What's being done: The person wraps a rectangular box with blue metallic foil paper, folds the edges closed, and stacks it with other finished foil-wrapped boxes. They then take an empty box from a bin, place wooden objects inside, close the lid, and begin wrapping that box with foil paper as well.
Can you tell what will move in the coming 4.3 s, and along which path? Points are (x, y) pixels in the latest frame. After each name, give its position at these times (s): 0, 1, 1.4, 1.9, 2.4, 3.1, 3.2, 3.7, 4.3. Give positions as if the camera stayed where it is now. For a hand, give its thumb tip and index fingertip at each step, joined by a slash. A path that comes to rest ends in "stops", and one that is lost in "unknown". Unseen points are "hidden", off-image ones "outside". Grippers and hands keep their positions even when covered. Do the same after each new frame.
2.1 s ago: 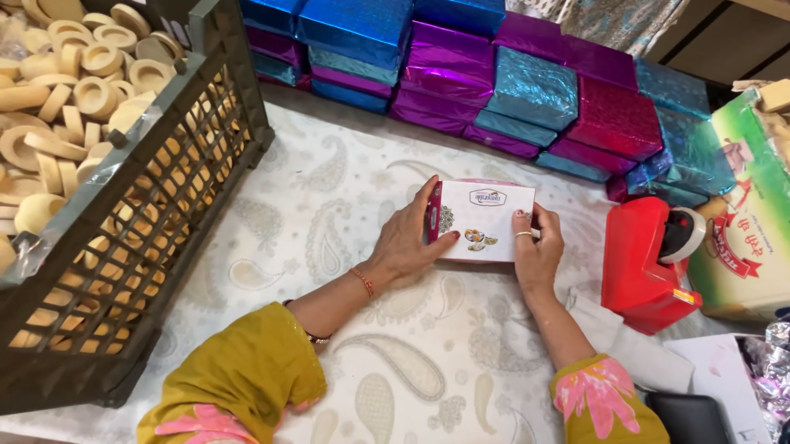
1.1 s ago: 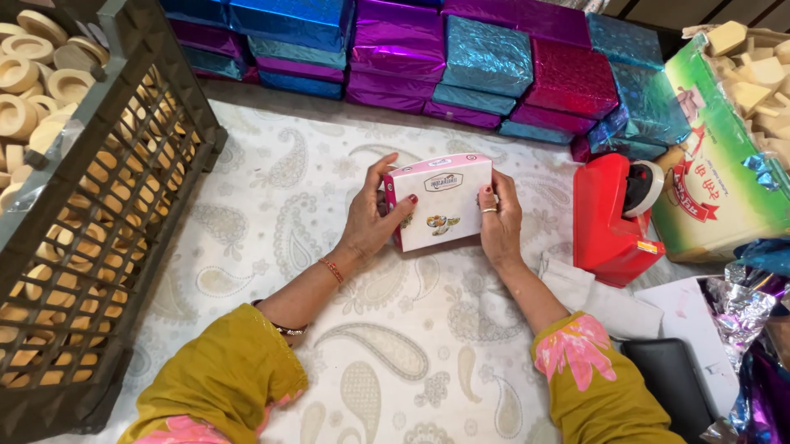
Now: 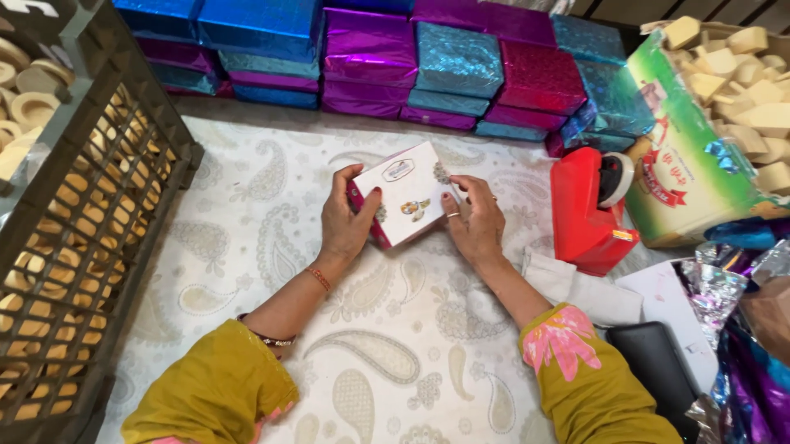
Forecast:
white and pink printed box lid: (405, 195) (413, 209) (411, 207) (402, 198) (415, 207) (400, 208) (407, 219) (384, 190) (352, 159)
white cardboard box base: hidden hidden hidden hidden hidden (429, 242) (445, 245) (445, 191) (454, 175)
left hand: (380, 194)/(364, 168) (381, 199)/(384, 171) (394, 213)/(380, 169) (366, 188)/(355, 159) (384, 205)/(377, 172) (360, 182)/(351, 162) (364, 181)/(362, 174) (321, 169)/(339, 181) (356, 192)/(359, 183)
right hand: (446, 195)/(454, 178) (431, 208)/(442, 176) (420, 225)/(439, 180) (434, 209)/(451, 171) (475, 199)/(465, 167) (458, 194)/(445, 185) (454, 199)/(444, 186) (454, 195)/(461, 177) (464, 190)/(475, 170)

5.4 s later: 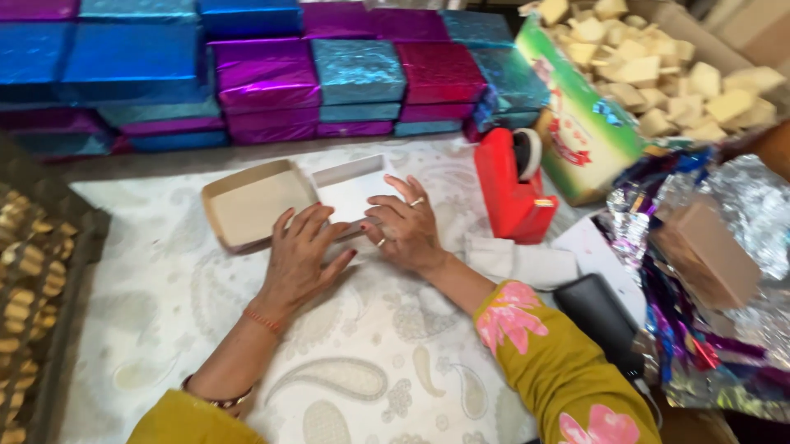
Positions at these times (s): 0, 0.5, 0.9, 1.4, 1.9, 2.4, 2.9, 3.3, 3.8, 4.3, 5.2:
wooden spinning top: hidden hidden hidden hidden hidden hidden hidden (707, 88) (688, 84) (688, 84) (693, 79)
right hand: (365, 226)/(370, 215) (363, 228)/(363, 218) (510, 80)/(515, 68) (668, 99)/(702, 88) (656, 107)/(685, 95) (696, 92)/(704, 92) (691, 100)/(729, 77) (720, 92)/(739, 77) (659, 93)/(711, 73) (663, 101)/(707, 75) (677, 95)/(716, 68)

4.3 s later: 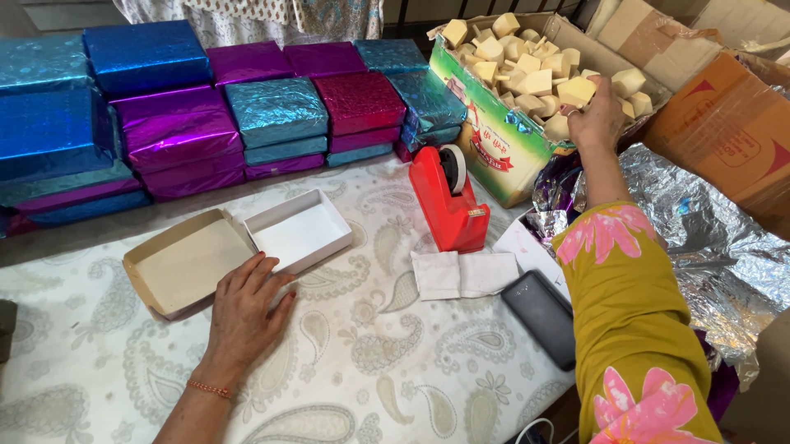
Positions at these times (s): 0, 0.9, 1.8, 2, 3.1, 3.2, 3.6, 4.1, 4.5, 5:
wooden spinning top: (576, 91) (579, 87) (611, 43) (597, 48) (358, 281) stops
right hand: (561, 107)/(591, 81) (570, 101)/(596, 75) (598, 68)/(630, 42) (581, 74)/(605, 55) (541, 121)/(559, 97) (542, 125)/(556, 100) (541, 125)/(553, 113) (552, 125)/(557, 116) (565, 130)/(563, 109) (550, 120)/(563, 99)

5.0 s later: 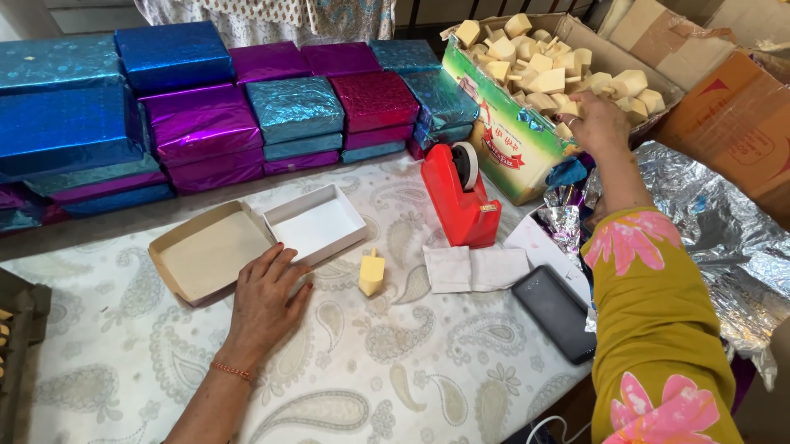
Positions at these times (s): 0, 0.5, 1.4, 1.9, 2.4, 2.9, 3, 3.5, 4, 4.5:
wooden spinning top: (570, 110) (569, 113) (651, 84) (607, 125) (541, 119) (458, 111) (411, 137) (312, 226) (316, 218) (313, 218)
wooden spinning top: hidden hidden hidden (600, 105) (583, 114) (492, 85) (439, 109) (332, 201) (336, 196) (281, 221)
left hand: (309, 287)/(307, 270) (308, 288)/(306, 271) (307, 289)/(305, 271) (306, 287)/(305, 270) (307, 287)/(305, 270) (308, 283)/(306, 267) (307, 282)/(306, 265) (308, 282)/(306, 264) (304, 276)/(302, 260) (296, 270)/(289, 242)
right hand: (560, 118)/(573, 98) (569, 124)/(577, 99) (657, 107)/(666, 82) (589, 103)/(598, 103) (560, 131)/(582, 126) (467, 102)/(492, 69) (415, 129)/(434, 99) (318, 213)/(325, 199) (330, 217)/(328, 186) (329, 235)/(328, 218)

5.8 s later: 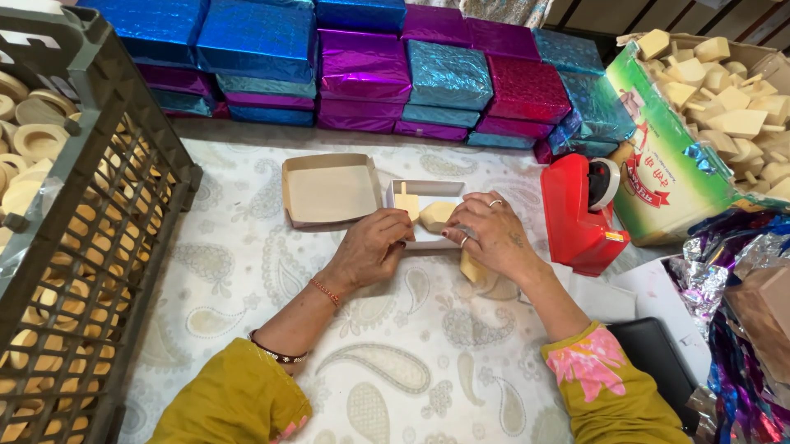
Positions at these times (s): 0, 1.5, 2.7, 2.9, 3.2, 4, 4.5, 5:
white and pink printed box lid: (331, 190) (331, 190) (331, 190) (331, 190) (331, 190) (331, 190) (327, 189) (338, 158)
white cardboard box base: (427, 215) (427, 214) (426, 219) (425, 219) (430, 222) (437, 219) (463, 225) (463, 225)
wooden spinning top: (475, 268) (474, 260) (437, 230) (435, 230) (430, 240) (437, 239) stops
wooden spinning top: (406, 206) (405, 216) stops
left hand: (398, 246)/(408, 237) (409, 252)/(402, 247) (403, 235)/(402, 211) (406, 239)/(399, 217) (403, 238)/(402, 220) (396, 224)/(392, 203) (377, 225)/(370, 208) (376, 207)/(375, 208)
right hand: (448, 235)/(452, 228) (484, 283)/(461, 240) (446, 242)/(445, 216) (443, 240)/(447, 216) (440, 239)/(437, 224) (453, 211)/(450, 197) (475, 196)/(478, 182) (496, 190)/(498, 181)

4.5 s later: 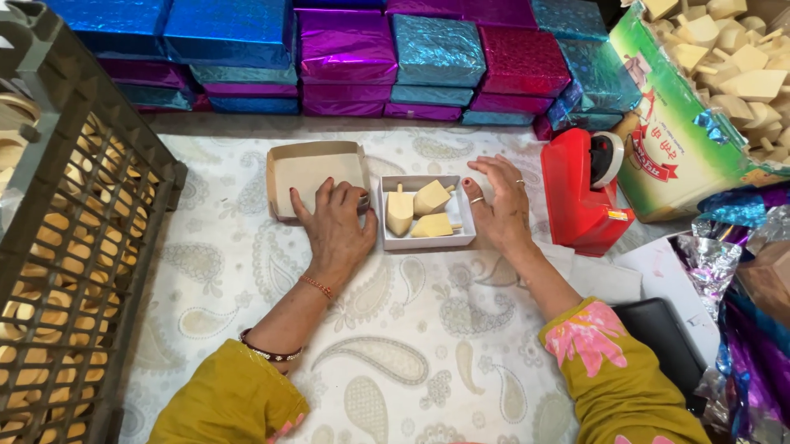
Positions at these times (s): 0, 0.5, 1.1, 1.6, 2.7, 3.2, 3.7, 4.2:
white and pink printed box lid: (316, 179) (324, 146) (419, 188) (430, 175) (429, 202) (430, 205) (420, 198) (416, 194)
white cardboard box base: (426, 212) (426, 212) (426, 212) (426, 212) (426, 212) (452, 235) (443, 229) (434, 224)
left hand: (370, 213)/(363, 196) (367, 195)/(365, 197) (414, 245)/(426, 234) (378, 206)/(365, 173) (395, 217)/(392, 187) (414, 249)/(393, 186) (405, 239)/(384, 180) (401, 231)/(379, 179)
right hand: (470, 179)/(473, 164) (493, 171)/(495, 161) (458, 215)/(462, 187) (470, 189)/(483, 171) (468, 193)/(469, 175) (477, 187)/(457, 177) (447, 220)/(445, 185) (447, 230)/(440, 192)

